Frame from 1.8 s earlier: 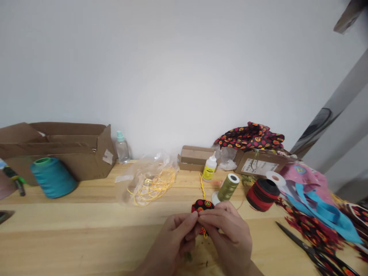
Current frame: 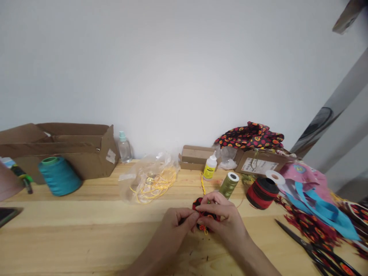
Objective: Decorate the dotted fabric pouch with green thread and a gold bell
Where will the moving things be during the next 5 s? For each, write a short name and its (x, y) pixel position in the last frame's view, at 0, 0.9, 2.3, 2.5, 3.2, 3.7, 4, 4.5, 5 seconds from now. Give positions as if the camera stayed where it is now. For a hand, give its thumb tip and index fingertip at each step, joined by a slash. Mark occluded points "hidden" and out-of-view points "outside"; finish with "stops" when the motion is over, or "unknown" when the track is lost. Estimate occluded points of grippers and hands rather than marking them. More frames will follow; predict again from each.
small green thread tassel with red tie: (197, 215) (200, 219) (198, 216) (200, 216) (194, 207) (192, 203) (191, 205) (192, 205) (194, 211)
left hand: (201, 212)/(195, 234) (202, 217)/(201, 235) (200, 211)/(193, 235) (203, 215)/(200, 236) (198, 207)/(196, 225) (193, 201)/(190, 216) (192, 203)/(193, 217) (195, 203)/(198, 214) (195, 207)/(198, 221)
right hand: (199, 217)/(196, 209) (203, 216)/(202, 219) (201, 216)/(199, 218) (201, 214)/(199, 218) (202, 208)/(193, 205) (200, 209)/(194, 215) (200, 218)/(195, 218) (198, 222)/(193, 220) (201, 212)/(198, 217)

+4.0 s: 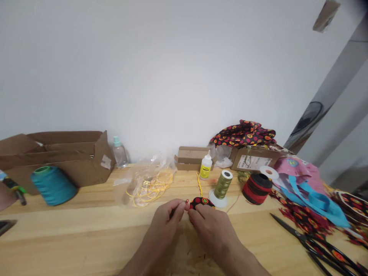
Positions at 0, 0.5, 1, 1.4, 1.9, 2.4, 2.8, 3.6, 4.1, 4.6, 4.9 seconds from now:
small green thread tassel with red tie: (187, 205) (188, 205) (189, 211) (193, 214) (195, 218) (195, 218) (195, 218) (198, 223) (190, 214) (195, 218) (190, 213)
left hand: (187, 203)/(188, 217) (190, 203)/(194, 214) (190, 207)/(193, 221) (196, 215)/(196, 231) (197, 218)/(197, 234) (197, 219)/(197, 236) (198, 218)/(200, 236) (198, 224)/(194, 243) (191, 210)/(189, 227) (194, 218)/(193, 235) (191, 210)/(188, 228)
right hand: (196, 218)/(191, 217) (195, 222)/(189, 220) (196, 211)/(194, 216) (198, 211)/(195, 219) (197, 214)/(195, 222) (195, 220)/(193, 222) (194, 218)/(195, 221) (197, 212)/(196, 221) (199, 221)/(195, 226) (197, 211)/(196, 222) (199, 220)/(195, 228)

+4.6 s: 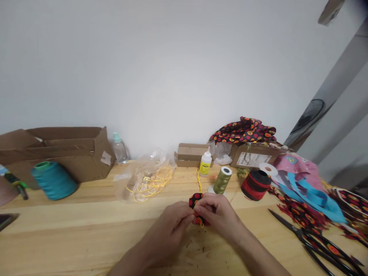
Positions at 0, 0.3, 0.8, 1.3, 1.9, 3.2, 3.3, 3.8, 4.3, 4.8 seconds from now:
small green thread tassel with red tie: (194, 213) (189, 208) (194, 214) (192, 211) (193, 217) (203, 206) (201, 199) (204, 196) (207, 204) (202, 197)
left hand: (193, 213)/(192, 229) (190, 205)/(188, 223) (195, 215)/(200, 227) (192, 210)/(192, 225) (195, 216)/(193, 232) (203, 205)/(204, 221) (202, 201)/(201, 217) (204, 197)/(205, 212) (207, 206)/(212, 218) (203, 198)/(205, 212)
right hand: (196, 206)/(195, 217) (198, 215)/(194, 222) (196, 208)/(198, 219) (196, 212)/(195, 220) (194, 216)/(193, 224) (205, 199)/(204, 208) (205, 199)/(203, 209) (207, 197)/(206, 204) (208, 197)/(207, 206) (206, 199)/(206, 207)

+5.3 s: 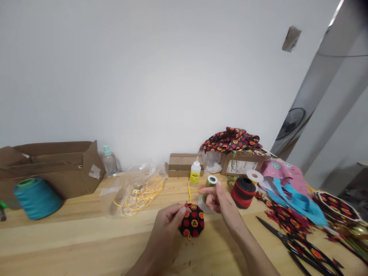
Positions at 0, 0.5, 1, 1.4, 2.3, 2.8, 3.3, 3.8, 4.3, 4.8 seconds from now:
small green thread tassel with red tie: (186, 205) (199, 187) (212, 186) (188, 212) (190, 218) (189, 218) (188, 219) (189, 224) (182, 218) (179, 216)
left hand: (188, 208)/(193, 216) (200, 189)/(205, 194) (214, 186)/(218, 197) (192, 215)/(195, 233) (191, 219)/(192, 233) (190, 217)/(192, 231) (188, 219)/(190, 232) (190, 224)/(191, 239) (183, 219)/(184, 231) (181, 217)/(181, 229)
right hand: (216, 181)/(199, 194) (237, 165)/(225, 173) (239, 160)/(229, 163) (189, 217)/(184, 218) (193, 217)/(189, 225) (192, 217)/(187, 223) (192, 218)/(187, 227) (191, 221)/(185, 228) (194, 219)/(188, 223) (195, 217)/(192, 227)

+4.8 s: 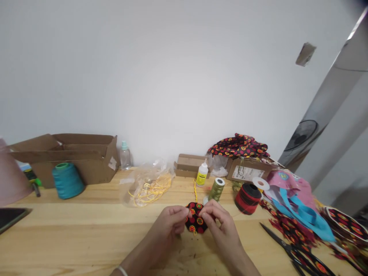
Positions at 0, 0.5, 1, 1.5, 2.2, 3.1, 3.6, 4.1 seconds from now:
left hand: (191, 210)/(190, 222) (191, 212)/(190, 223) (186, 204)/(188, 213) (195, 211)/(197, 222) (195, 211)/(200, 222) (190, 210)/(196, 222) (195, 212)/(199, 224) (196, 212)/(198, 222)
right hand: (204, 212)/(201, 221) (214, 204)/(212, 210) (220, 202)/(214, 201) (192, 209)/(191, 213) (198, 209)/(196, 214) (197, 208)/(195, 211) stops

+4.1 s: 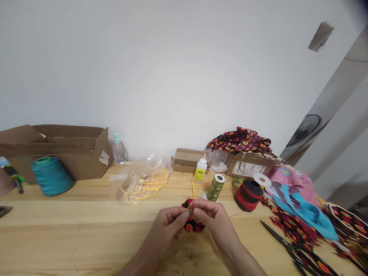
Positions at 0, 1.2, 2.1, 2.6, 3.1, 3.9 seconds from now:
small green thread tassel with red tie: (190, 211) (190, 212) (191, 215) (190, 212) (191, 214) (189, 220)
right hand: (195, 209)/(192, 208) (195, 208)/(193, 215) (192, 211)/(190, 220) (194, 209)/(193, 222) (195, 207)/(192, 209) (192, 217)/(193, 217)

